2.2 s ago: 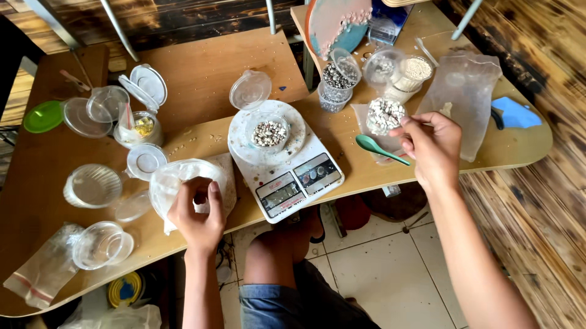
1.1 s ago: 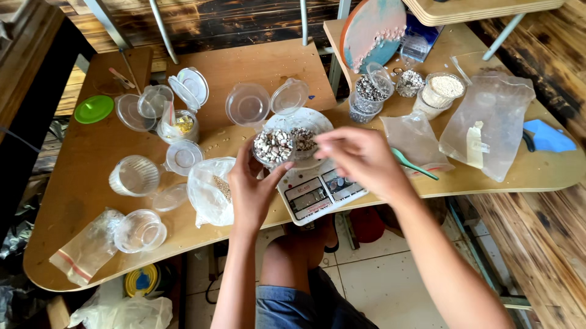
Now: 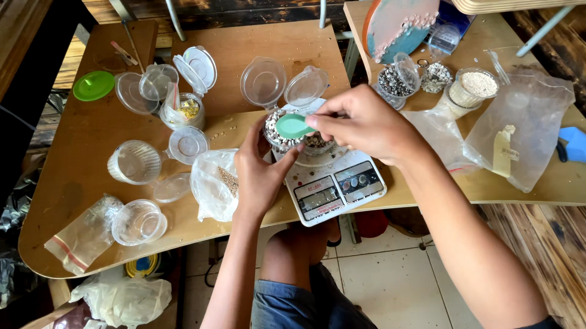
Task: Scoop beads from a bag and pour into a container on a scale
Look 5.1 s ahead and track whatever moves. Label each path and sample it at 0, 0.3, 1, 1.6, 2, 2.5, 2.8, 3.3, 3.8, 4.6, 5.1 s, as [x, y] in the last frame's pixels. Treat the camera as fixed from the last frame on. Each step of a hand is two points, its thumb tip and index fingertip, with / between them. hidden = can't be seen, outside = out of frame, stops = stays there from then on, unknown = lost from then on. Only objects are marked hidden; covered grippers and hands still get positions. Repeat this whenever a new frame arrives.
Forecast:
small clear hinged-lid cup of white and silver beads: [282, 132] [281, 129] [288, 124] [290, 124] stops
green plastic spoon: [302, 124] [306, 121] [324, 110] [327, 106] [328, 110] [318, 109] [329, 109] [332, 113] [315, 114] [329, 115] [326, 118]
left hand: [304, 147]/[270, 113] [302, 144]/[268, 111] [304, 141]/[275, 111] [304, 141]/[275, 110] [307, 142]/[274, 106] [307, 142]/[280, 110] [307, 142]/[280, 109] [307, 142]/[280, 110] [310, 143]/[283, 108] [311, 143]/[281, 105] [310, 142]/[284, 109]
right hand: [311, 123]/[316, 138] [316, 119]/[320, 135] [331, 109]/[330, 120] [333, 104]/[331, 117] [336, 108]/[332, 118] [323, 105]/[324, 117] [335, 105]/[335, 119] [337, 110]/[341, 124] [319, 108]/[321, 122] [340, 112]/[333, 120] [329, 112]/[337, 129]

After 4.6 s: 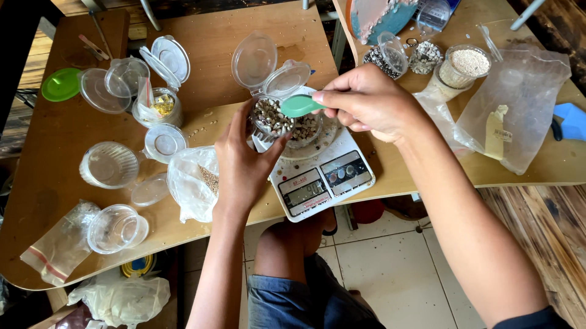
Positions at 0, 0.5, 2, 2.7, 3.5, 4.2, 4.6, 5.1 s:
green plastic spoon: [307, 104] [303, 108] [301, 104] [288, 108] [296, 111] [298, 104] [312, 102] [307, 102]
right hand: [320, 100]/[314, 109] [308, 101]/[317, 119] [309, 98]/[314, 116] [298, 101]/[300, 117] [302, 104]/[308, 122] [305, 100]/[315, 118] [317, 100]/[325, 115] [312, 100]/[322, 117]

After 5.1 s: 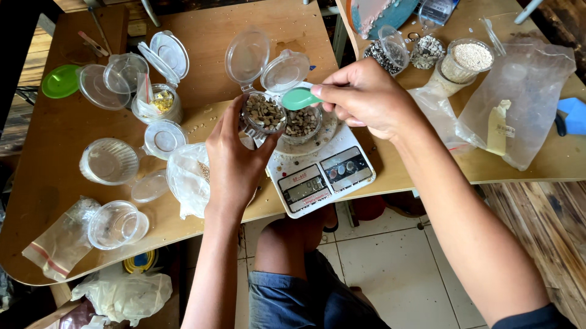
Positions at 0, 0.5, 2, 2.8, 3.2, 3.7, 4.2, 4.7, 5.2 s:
green plastic spoon: [306, 97] [320, 89] [295, 111] [306, 101] [303, 110] [310, 103] [297, 108] [305, 101] [293, 102]
right hand: [311, 94]/[321, 112] [328, 82]/[329, 99] [305, 102]/[308, 119] [314, 96]/[320, 113] [306, 105]/[316, 124] [313, 98]/[322, 118] [300, 102]/[308, 121] [310, 95]/[322, 118] [299, 98]/[304, 116]

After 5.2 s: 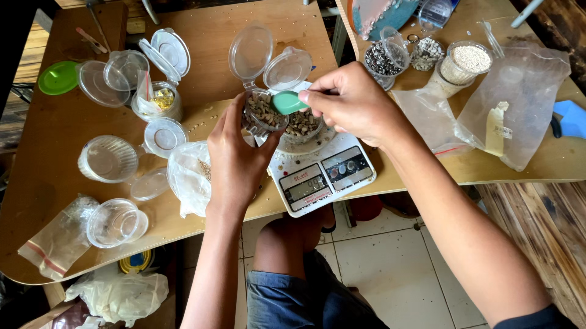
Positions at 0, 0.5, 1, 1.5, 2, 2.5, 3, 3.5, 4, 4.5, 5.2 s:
green plastic spoon: [296, 101] [311, 99] [301, 106] [310, 101] [298, 107] [309, 104] [303, 107] [302, 107] [312, 103] [304, 110] [304, 106]
right hand: [301, 97]/[306, 115] [315, 96]/[325, 117] [308, 102]/[307, 116] [321, 98]/[316, 110] [306, 103]/[305, 121] [319, 103]/[316, 116] [313, 105]/[310, 119] [313, 104]/[309, 117] [325, 99]/[318, 107] [316, 109]/[312, 119] [322, 102]/[314, 114]

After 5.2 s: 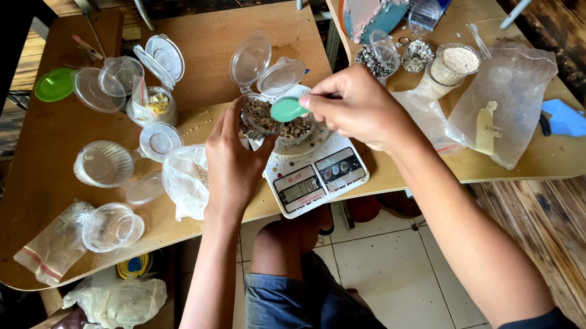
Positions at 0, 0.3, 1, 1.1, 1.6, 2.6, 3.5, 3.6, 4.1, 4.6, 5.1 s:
small clear hinged-lid cup of white and silver beads: [260, 114] [259, 114] [258, 111] [260, 111] [260, 112] [260, 113] [238, 120] [239, 121] [239, 118] [236, 121] [294, 144]
green plastic spoon: [296, 107] [293, 114] [292, 113] [295, 113] [298, 104] [303, 103] [379, 84] [377, 87] [370, 92] [372, 94] [388, 91]
left hand: [274, 134]/[245, 94] [274, 134]/[244, 93] [272, 134]/[244, 92] [271, 134]/[243, 92] [271, 132]/[244, 95] [273, 135]/[244, 93] [260, 135]/[233, 105] [261, 135]/[232, 106] [261, 134]/[231, 103] [263, 141]/[235, 106] [313, 170]/[287, 122]
right hand: [313, 103]/[306, 115] [304, 110]/[301, 120] [307, 110]/[302, 120] [306, 108]/[304, 117] [303, 101]/[305, 118] [316, 100]/[309, 109] [394, 85]/[390, 101] [392, 87]/[387, 102] [386, 91]/[384, 110] [387, 93]/[382, 109] [403, 94]/[396, 104]

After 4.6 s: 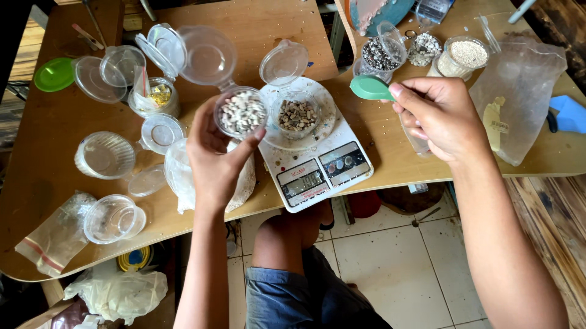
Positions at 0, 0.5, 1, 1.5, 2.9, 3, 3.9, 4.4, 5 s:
small clear hinged-lid cup of white and silver beads: [241, 112] [301, 137] [395, 140] [400, 122] [388, 106] [388, 106] [388, 106] hidden hidden
green plastic spoon: [378, 89] [395, 85] [435, 106] [439, 106] [307, 113] [300, 116] [307, 109] [322, 106] [318, 118]
left hand: [267, 135]/[238, 98] [318, 164]/[292, 115] [399, 161]/[388, 117] [399, 140]/[385, 107] [306, 138]/[267, 95] [307, 137]/[269, 96] [307, 136]/[271, 97] [303, 139]/[267, 95] [300, 139]/[262, 91]
right hand: [394, 87]/[388, 103] [410, 88]/[402, 99] [443, 109]/[433, 111] [447, 110]/[437, 113] [323, 120]/[311, 119] [317, 122]/[305, 121] [323, 112]/[320, 120] [337, 114]/[327, 115] [331, 118]/[320, 118]

